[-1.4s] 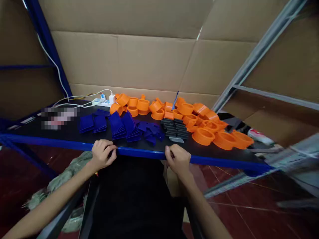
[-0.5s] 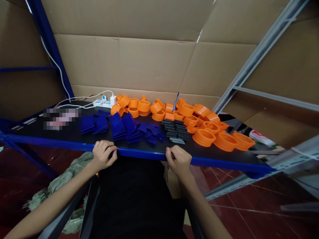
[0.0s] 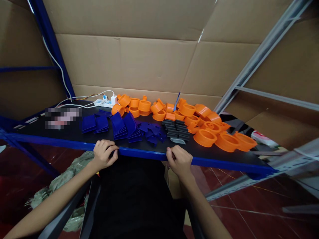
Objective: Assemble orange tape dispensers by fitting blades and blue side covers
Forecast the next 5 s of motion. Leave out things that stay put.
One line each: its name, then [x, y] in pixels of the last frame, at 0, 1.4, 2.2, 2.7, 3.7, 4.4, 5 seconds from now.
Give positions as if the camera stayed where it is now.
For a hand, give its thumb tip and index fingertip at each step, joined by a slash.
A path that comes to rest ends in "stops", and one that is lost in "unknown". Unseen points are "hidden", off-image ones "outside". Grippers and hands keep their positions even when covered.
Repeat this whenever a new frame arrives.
orange tape dispenser body: [124, 101] [124, 101] [116, 115] [107, 131] [130, 195] [131, 196] [136, 204]
serrated metal blade: hidden hidden hidden hidden hidden [174, 140] [140, 162]
left hand: [116, 149]/[118, 148] [117, 149]/[118, 148] [116, 149]/[118, 149] [89, 132]/[108, 124] [136, 167]/[143, 163] [137, 165]/[143, 162] [139, 168]/[144, 167]
right hand: [169, 148]/[172, 158] [138, 107]/[134, 103] unknown

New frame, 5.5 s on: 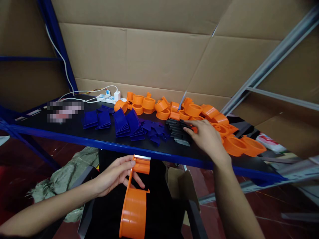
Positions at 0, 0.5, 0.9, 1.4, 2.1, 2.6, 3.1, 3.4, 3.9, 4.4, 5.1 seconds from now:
orange tape dispenser body: [135, 202] [135, 202] [141, 198] [142, 194] [127, 197] [120, 199] [120, 194] [120, 194] [120, 196] [124, 194] [125, 200]
serrated metal blade: [143, 157] [143, 158] [140, 153] [138, 150] [135, 150] [134, 155] [132, 152] [131, 151] [129, 149] [128, 149] [130, 153]
black plastic blade plate: hidden [184, 123] [152, 152] [140, 155] [135, 155] [134, 160] [132, 156] [131, 155] [130, 154] [128, 154] [131, 157]
small blue side cover: hidden hidden hidden hidden hidden hidden hidden [158, 131] [148, 151] [142, 157] [139, 156]
left hand: [137, 161]/[143, 163] [138, 162]/[144, 164] [136, 159]/[142, 158] [135, 160]/[139, 156] [129, 155]/[134, 158] [132, 158]/[136, 161] [131, 155]/[137, 159] [131, 153]/[135, 158] [129, 153]/[135, 157] [128, 152]/[130, 152] [130, 156]/[130, 157]
right hand: [184, 127]/[183, 122] [185, 125]/[183, 124] [157, 152]/[151, 149] [143, 156]/[146, 152] [148, 159]/[144, 151] [145, 164]/[140, 152] [158, 133]/[157, 123] [159, 132]/[156, 125] [151, 156]/[148, 138] [144, 162]/[142, 146] [137, 159]/[137, 149]

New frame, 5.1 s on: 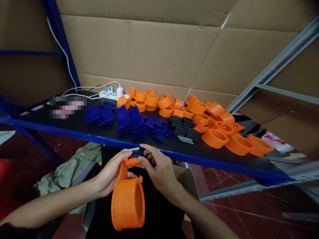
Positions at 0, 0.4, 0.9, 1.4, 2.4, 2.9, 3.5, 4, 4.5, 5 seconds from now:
orange tape dispenser body: [128, 196] [128, 197] [128, 199] [146, 201] [93, 142] [101, 146] [105, 143] [118, 150] [123, 150] [124, 153]
small blue side cover: [142, 153] [141, 155] [141, 161] [145, 157] hidden hidden [87, 124] [88, 130] [96, 134] [98, 137]
large curved blue cover: hidden hidden hidden hidden hidden hidden [101, 79] [107, 126] [117, 132] [118, 134]
left hand: [133, 153]/[133, 153] [133, 153]/[135, 152] [137, 160]/[137, 157] [128, 159]/[141, 147] [81, 120]/[92, 114] [91, 124]/[104, 116] [94, 122]/[105, 118] [96, 130]/[100, 128] [106, 135]/[107, 127] [110, 138]/[107, 129]
right hand: [140, 155]/[140, 146] [140, 163]/[140, 149] [142, 169]/[138, 152] [147, 163]/[144, 153] [101, 105]/[107, 106] unknown

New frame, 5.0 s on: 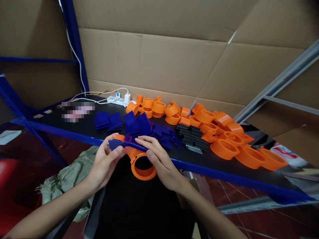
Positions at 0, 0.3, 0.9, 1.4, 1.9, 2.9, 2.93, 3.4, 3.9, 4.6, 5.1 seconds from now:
orange tape dispenser body: [140, 161] [135, 164] [129, 188] [129, 187] [131, 198] [127, 170] [126, 168] [116, 98] [119, 108] stops
orange tape dispenser body: [132, 108] [132, 108] [132, 108] [132, 108] [132, 108] [132, 108] [132, 108] [132, 108] [134, 98] [136, 85] [124, 156]
serrated metal blade: hidden [111, 148] [118, 187] [117, 186] [118, 208] hidden hidden hidden hidden hidden hidden
small blue side cover: [115, 144] [116, 158] [123, 209] [123, 208] [122, 232] [107, 145] [106, 141] [105, 91] [106, 102] [106, 102] hidden
large curved blue cover: [135, 142] [140, 154] [145, 188] [145, 184] [147, 198] [135, 157] [134, 154] [114, 89] [118, 100] stops
left hand: [122, 145]/[119, 135] [128, 157]/[120, 136] [133, 208]/[138, 167] [135, 207]/[136, 164] [130, 221]/[138, 181] [116, 146]/[116, 129] [113, 141]/[115, 127] [109, 134]/[109, 125] [125, 145]/[130, 144] [127, 148]/[134, 150] [112, 137]/[130, 136]
right hand: [146, 152]/[135, 140] [143, 162]/[137, 150] [145, 175]/[147, 168] [144, 175]/[140, 163] [148, 185]/[148, 177] [136, 185]/[137, 147] [136, 176]/[135, 144] [117, 93]/[120, 91] unknown

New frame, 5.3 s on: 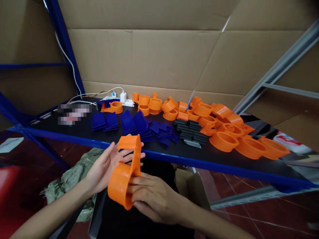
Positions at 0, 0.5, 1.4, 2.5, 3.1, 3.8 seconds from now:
orange tape dispenser body: [125, 175] [117, 199] [121, 189] [134, 200] [131, 208] [126, 204]
serrated metal blade: hidden hidden [188, 141] [143, 163] [147, 169] [144, 160]
left hand: [116, 141]/[133, 140] [114, 153]/[130, 150] [138, 163]/[138, 156] [145, 176]/[147, 166] [145, 180]/[149, 170] [137, 165]/[143, 160]
right hand: [135, 209]/[123, 211] [134, 227]/[122, 221] [189, 144]/[186, 142] [146, 165]/[147, 165] [156, 156]/[155, 151] [190, 133]/[187, 130]

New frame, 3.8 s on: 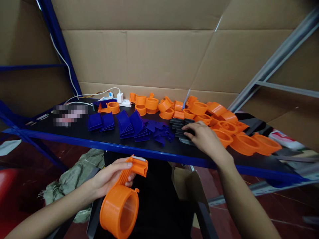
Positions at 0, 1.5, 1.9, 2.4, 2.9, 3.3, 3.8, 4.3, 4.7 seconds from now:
orange tape dispenser body: [121, 201] [132, 193] [134, 195] [133, 198] [130, 195] [129, 197] stops
serrated metal blade: [140, 159] [128, 152] [128, 153] [129, 154] [127, 152] [130, 154] [131, 155] stops
black plastic blade plate: [186, 131] [129, 157] [128, 158] [129, 158] [128, 156] [130, 158] [131, 160] stops
small blue side cover: hidden [160, 140] [160, 140] [160, 140] [160, 140] [160, 143] [158, 148] [156, 148] [156, 144]
left hand: [132, 163]/[139, 159] [131, 159]/[134, 158] [131, 158]/[135, 161] [131, 160]/[135, 163] [130, 160]/[138, 163] [132, 163]/[138, 167] [133, 165]/[138, 164] [133, 164]/[138, 166] [133, 164]/[138, 169]
right hand: [186, 132]/[183, 129] [142, 165]/[133, 161] [142, 167]/[132, 163] [144, 168]/[133, 159] [162, 146]/[160, 141] [164, 147]/[157, 141] [160, 150]/[154, 144] [158, 150]/[151, 142] [157, 148]/[157, 148]

